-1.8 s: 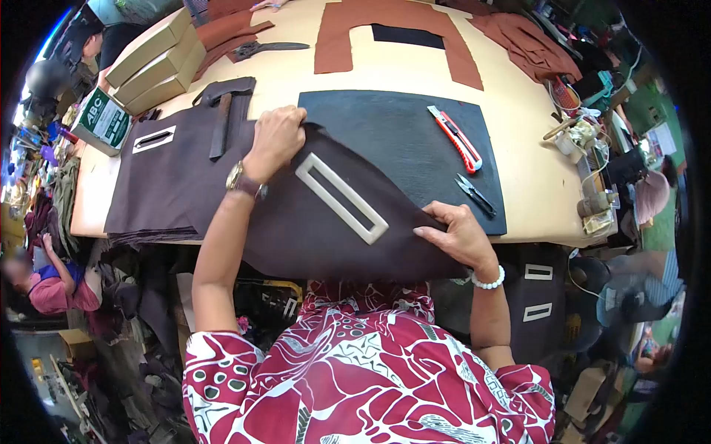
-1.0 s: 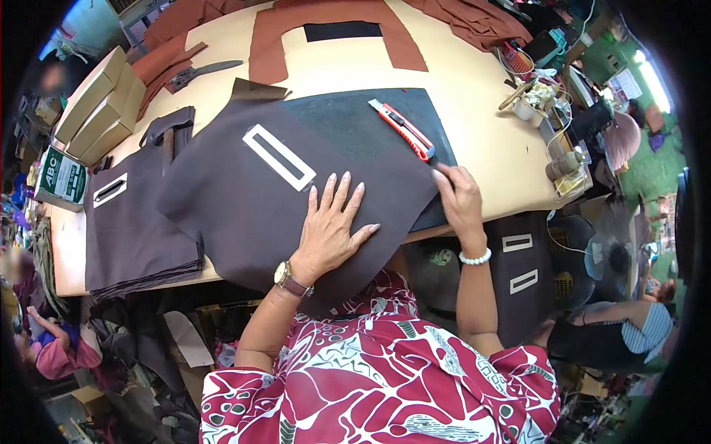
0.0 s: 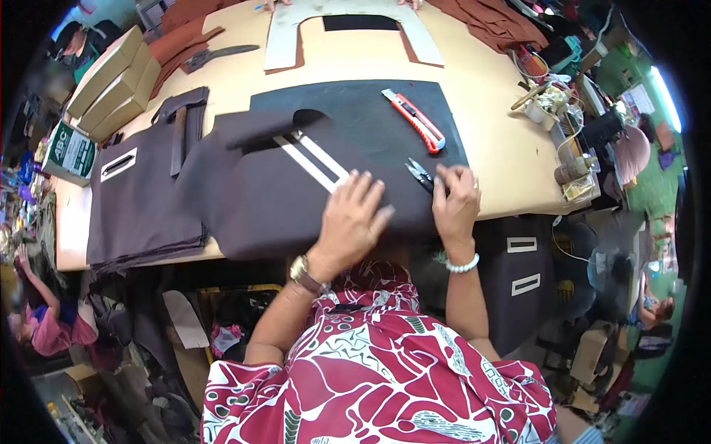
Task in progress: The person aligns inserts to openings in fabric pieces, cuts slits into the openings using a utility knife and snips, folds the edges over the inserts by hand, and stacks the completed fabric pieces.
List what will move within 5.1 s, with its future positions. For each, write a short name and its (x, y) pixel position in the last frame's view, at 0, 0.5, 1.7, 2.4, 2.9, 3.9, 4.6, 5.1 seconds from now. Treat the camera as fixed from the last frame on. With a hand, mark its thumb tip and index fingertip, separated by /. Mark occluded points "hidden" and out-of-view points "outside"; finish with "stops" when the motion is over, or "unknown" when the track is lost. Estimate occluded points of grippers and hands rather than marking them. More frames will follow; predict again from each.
dark brown fabric piece with beige rectangular insert: (300, 194) (290, 183) (275, 190) (275, 190) (275, 190) (318, 179) (310, 181) (306, 178)
red utility knife: (416, 121) (405, 106) (305, 151) (297, 138) (316, 157) (409, 118) (411, 124) (411, 124)
black thread snips: (422, 176) (425, 181) (425, 181) (425, 181) (425, 181) (425, 181) (354, 143) (331, 161)
left hand: (387, 213)/(380, 183) (280, 111)/(277, 98) (279, 146)/(284, 125) (280, 147)/(286, 124) (279, 146)/(285, 124) (219, 138)/(216, 140) (263, 132)/(273, 140) (280, 134)/(283, 133)
right hand: (440, 179)/(441, 169) (408, 119)/(420, 113) (318, 162)/(307, 139) (309, 137)/(303, 135) (334, 162)/(318, 154) (419, 122)/(428, 118) (356, 145)/(348, 135) (332, 143)/(325, 147)

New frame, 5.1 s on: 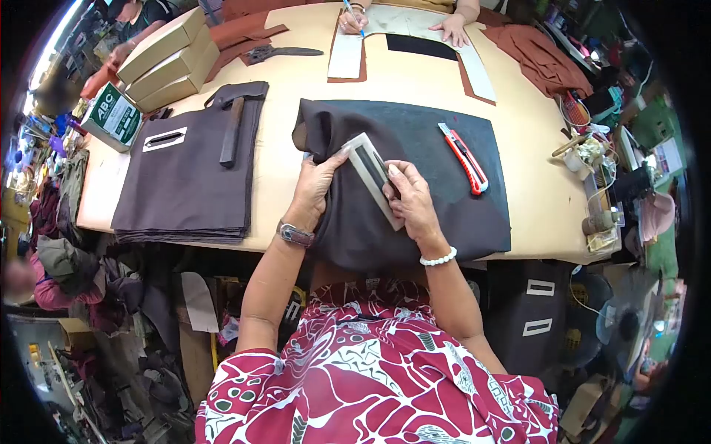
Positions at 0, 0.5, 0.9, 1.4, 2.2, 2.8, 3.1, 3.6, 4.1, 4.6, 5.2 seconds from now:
dark brown fabric piece with beige rectangular insert: (367, 194) (367, 201) (365, 205) (391, 207) (397, 205) (389, 208) (387, 208) (389, 206) (383, 216) (366, 205) (358, 234)
black thread snips: (388, 181) (393, 178) (394, 177) (496, 422) (431, 246) (407, 199) (409, 198) (442, 187) (393, 158) (434, 202) (383, 183)
left hand: (344, 146)/(344, 145) (363, 149)/(361, 148) (363, 153)/(361, 146) (361, 154)/(359, 148) (371, 154)/(361, 153) (382, 166)/(383, 163) (382, 167)/(385, 165) (379, 153)/(382, 150) (378, 167)/(375, 160) (346, 150)/(346, 139) (362, 220)/(361, 194)
right hand: (393, 165)/(384, 167) (395, 164)/(394, 168) (393, 167)/(394, 171) outside (516, 292)/(491, 282) (414, 185)/(390, 195) (415, 182)/(392, 190) (424, 188)/(417, 180) (399, 165)/(397, 152) (418, 224)/(416, 202) (395, 203)/(387, 186)

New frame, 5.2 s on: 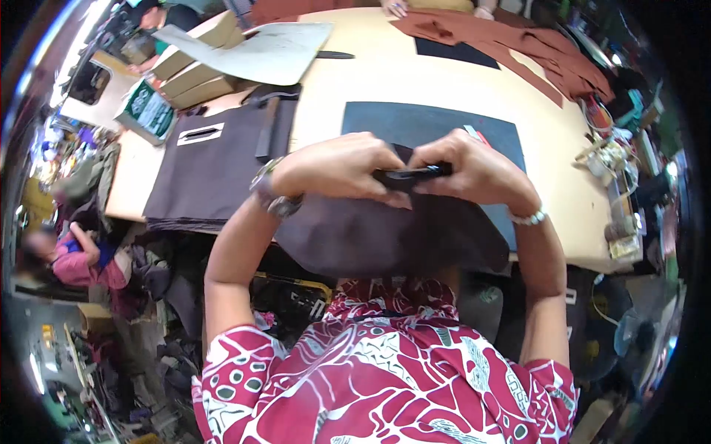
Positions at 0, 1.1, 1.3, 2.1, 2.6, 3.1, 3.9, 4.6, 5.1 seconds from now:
dark brown fabric piece with beige rectangular insert: (389, 216) (403, 196) (398, 197) (399, 195) (400, 196) (397, 199) (393, 207) (386, 187) (389, 176)
black thread snips: (413, 174) (435, 196) (431, 194) (421, 197) (427, 203) (428, 207) (419, 198) (424, 214) (433, 207)
left hand: (393, 208)/(392, 186) (409, 155)/(409, 150) (403, 150)/(404, 149) (398, 167)/(400, 162) (401, 167)/(401, 161) (396, 165)/(400, 161) (396, 174)/(402, 170) (406, 189)/(407, 182) (414, 184)/(416, 174)
right hand: (424, 193)/(416, 177) (442, 187)/(432, 187) (436, 182)/(432, 186) (428, 186)/(428, 190) (433, 190)/(431, 192) (434, 195)/(432, 196) (423, 192)/(426, 190) (436, 201)/(433, 205) (441, 199)/(444, 200)

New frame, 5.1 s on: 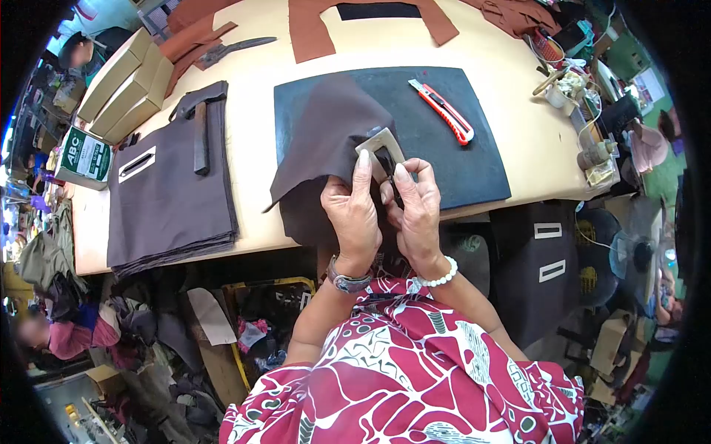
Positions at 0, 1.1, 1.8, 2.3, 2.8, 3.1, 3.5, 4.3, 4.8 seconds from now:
dark brown fabric piece with beige rectangular insert: (333, 155) (355, 169) (338, 196) (342, 192) (322, 202) (329, 201) stops
black thread snips: (392, 178) (461, 176) stops
left hand: (364, 158)/(364, 145) (361, 148)/(362, 139) (344, 162)/(346, 149) (293, 154)/(293, 144) (359, 181)/(361, 165) (357, 189)/(358, 180) (353, 189)/(358, 181) (322, 195)/(313, 187) (310, 200)/(297, 190)
right hand: (399, 167)/(403, 167) (386, 149)/(382, 140) (356, 116)/(358, 103) (400, 184)/(395, 145) (392, 182)/(379, 153) (392, 183)/(383, 155) (402, 189)/(396, 169) (344, 182)/(348, 143) (314, 189)/(312, 148)

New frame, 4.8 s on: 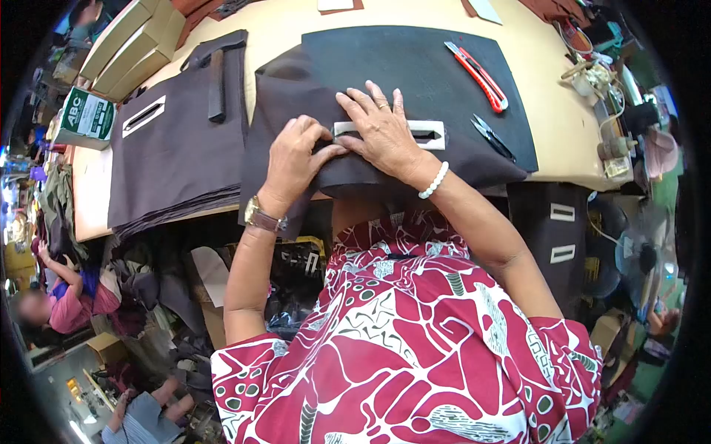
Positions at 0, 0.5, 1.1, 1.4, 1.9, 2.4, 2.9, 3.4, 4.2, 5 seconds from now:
dark brown fabric piece with beige rectangular insert: (361, 155) (290, 101) (405, 56) (416, 98) (410, 99) (406, 107) (392, 110) (387, 113) (329, 96) (176, 20)
left hand: (339, 149)/(325, 138) (370, 92)/(318, 61) (392, 98)/(410, 68) (423, 137)/(418, 114) (418, 146)/(418, 136) (401, 151)/(396, 146) (365, 170)/(356, 164) (349, 177)/(339, 171) (219, 46)/(217, 40) unknown
right hand: (342, 138)/(344, 95) outside (536, 81)/(564, 70) (461, 110)/(456, 95) (448, 146)/(438, 131) (420, 134)/(424, 102) (385, 150)/(390, 110) (357, 166)/(356, 126) (331, 54)/(323, 38) outside

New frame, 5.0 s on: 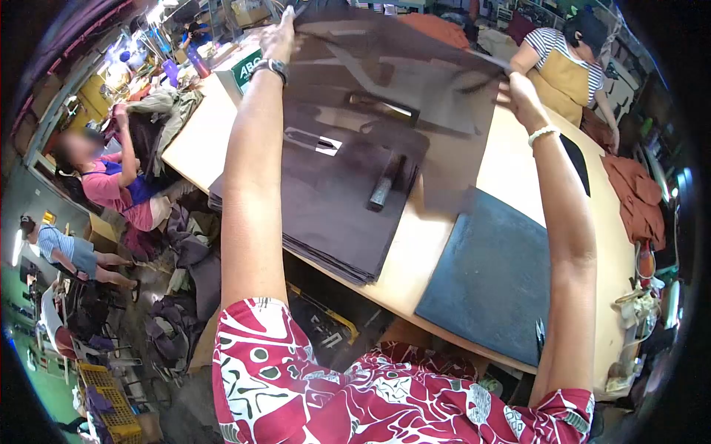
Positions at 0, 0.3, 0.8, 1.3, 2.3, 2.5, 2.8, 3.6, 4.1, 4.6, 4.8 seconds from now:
dark brown fabric piece with beige rectangular insert: (394, 100) (385, 87) (322, 168) (315, 192) (324, 188) (325, 191) (322, 191) (323, 192) (326, 190) stops
left hand: (293, 15)/(291, 29) (251, 52)/(250, 38) (232, 154)/(230, 141) (239, 169)/(230, 158) (331, 141)/(317, 130) (330, 141)/(317, 131) (329, 140)/(316, 130) (341, 143)/(316, 130) stops
right hand: (508, 72)/(498, 74) (527, 87)/(526, 72) (414, 220)/(408, 199) (386, 252)/(386, 217) (396, 202)/(397, 187) (395, 168)/(385, 173) (368, 152)/(379, 150) (419, 168)/(425, 156) (433, 161)/(435, 153) (421, 171)/(426, 166) (421, 175)/(423, 170)

